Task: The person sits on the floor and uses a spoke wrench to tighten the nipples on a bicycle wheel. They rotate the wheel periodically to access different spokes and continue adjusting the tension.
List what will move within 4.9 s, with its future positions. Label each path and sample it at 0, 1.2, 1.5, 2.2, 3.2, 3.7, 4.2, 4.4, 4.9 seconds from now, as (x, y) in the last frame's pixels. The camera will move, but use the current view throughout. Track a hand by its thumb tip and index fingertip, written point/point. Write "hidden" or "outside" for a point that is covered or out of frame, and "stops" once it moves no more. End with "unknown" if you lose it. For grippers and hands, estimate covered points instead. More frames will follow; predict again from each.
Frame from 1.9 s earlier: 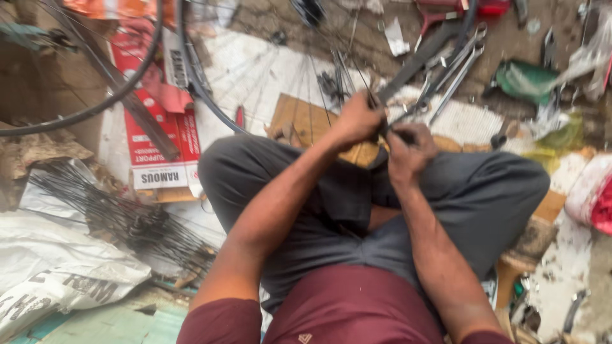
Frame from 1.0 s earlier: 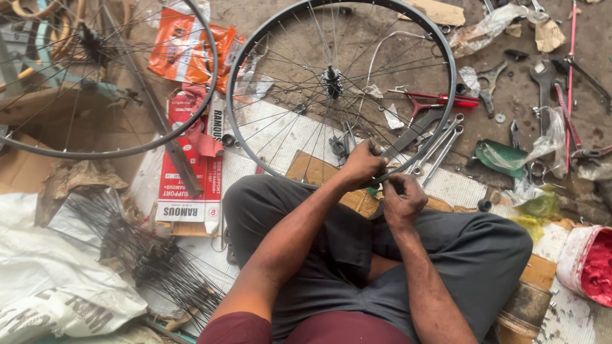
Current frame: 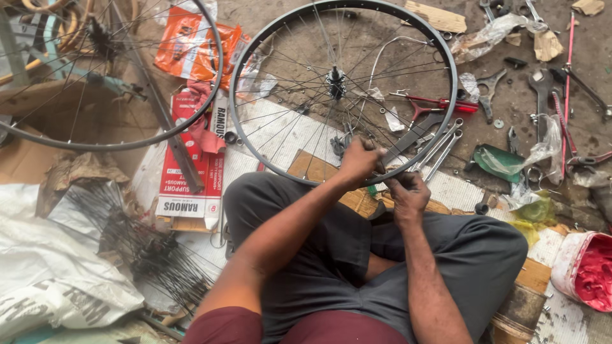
grey spoked bicycle wheel: (342, 91) (342, 91) (338, 91) (334, 94) (336, 95) (333, 97) (330, 92) stops
left hand: (382, 150)/(371, 147) (397, 165)/(386, 169) (397, 166)/(385, 169) (393, 168)/(381, 175) (357, 166)/(350, 160) (373, 158)/(367, 160) (380, 165)/(377, 165) stops
right hand: (388, 178)/(397, 178) (391, 179)/(393, 176) (389, 180)/(391, 176) (439, 174)/(441, 168) (400, 171)/(401, 164) (381, 172)/(386, 169) (380, 169)/(387, 170) (383, 174)/(389, 172) (383, 174)/(388, 172)

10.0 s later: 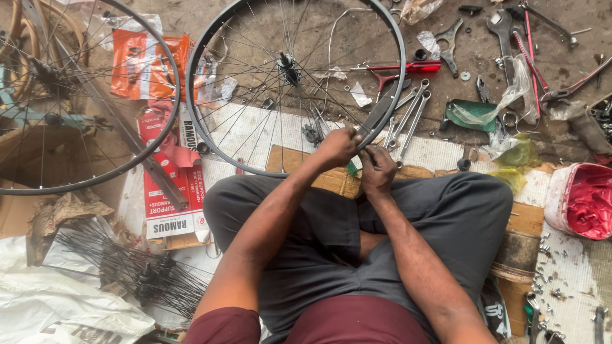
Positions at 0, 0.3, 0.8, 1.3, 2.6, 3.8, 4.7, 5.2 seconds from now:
grey spoked bicycle wheel: (295, 75) (297, 75) (297, 77) (285, 80) (293, 88) (284, 85) (324, 102) (309, 85)
left hand: (362, 136)/(357, 146) (361, 137)/(359, 144) (365, 135)/(355, 142) (301, 158)/(297, 157) (301, 104)/(297, 103) (298, 128)/(294, 132) (335, 178)/(327, 181) (339, 154)/(335, 152)
right hand: (360, 150)/(363, 146) (362, 153)/(365, 147) (364, 153)/(364, 148) (375, 144)/(377, 140) (306, 74)/(305, 81) (357, 174)/(358, 163) (573, 310)/(590, 300) (542, 290)/(544, 261)

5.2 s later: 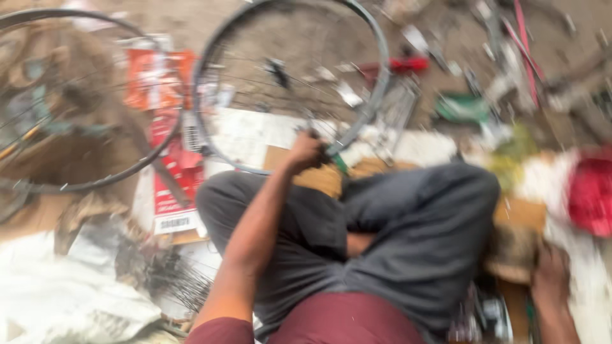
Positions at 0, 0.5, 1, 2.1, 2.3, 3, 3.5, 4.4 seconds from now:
grey spoked bicycle wheel: (290, 78) (270, 76) (273, 69) stops
left hand: (325, 142)/(321, 140) (322, 128)/(320, 130) (326, 125)/(325, 128) (328, 124)/(324, 122) (327, 126)/(323, 123) (326, 123)/(320, 121) (329, 124)/(322, 121) (334, 122)/(326, 113)
right hand: (539, 261)/(538, 231) (510, 261)/(523, 224) (545, 247)/(548, 234) (364, 129)/(366, 124) (340, 142)/(342, 135) (340, 144)/(340, 137) (336, 141)/(338, 138) (339, 139)/(346, 135)

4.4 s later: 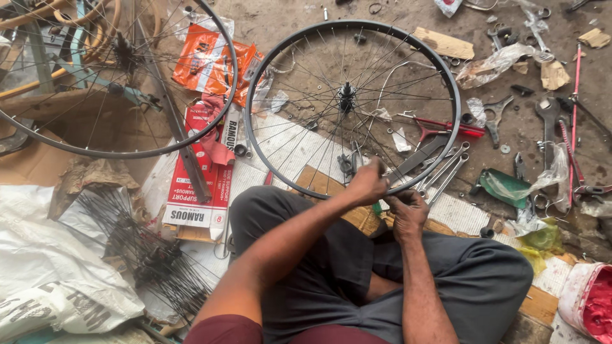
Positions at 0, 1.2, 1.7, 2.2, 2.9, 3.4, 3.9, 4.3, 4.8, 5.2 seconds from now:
grey spoked bicycle wheel: (352, 107) (353, 110) (355, 111) (358, 111) (356, 114) (355, 115) (342, 125) (344, 132) (338, 134) (340, 128)
left hand: (390, 179)/(384, 167) (398, 190)/(392, 191) (406, 188)/(392, 195) (401, 188)/(392, 196) (408, 189)/(395, 195) (371, 192)/(365, 183) (379, 190)/(377, 190) (382, 193)/(377, 193) (389, 191)/(386, 188) (396, 192)/(391, 191)
right hand: (388, 196)/(396, 195) (398, 200)/(401, 194) (397, 201)/(401, 195) (396, 203)/(401, 199) (399, 203)/(403, 201) (435, 206)/(433, 200) (421, 205)/(423, 202) (402, 211)/(402, 205) (395, 203)/(400, 201) (394, 204)/(400, 202)

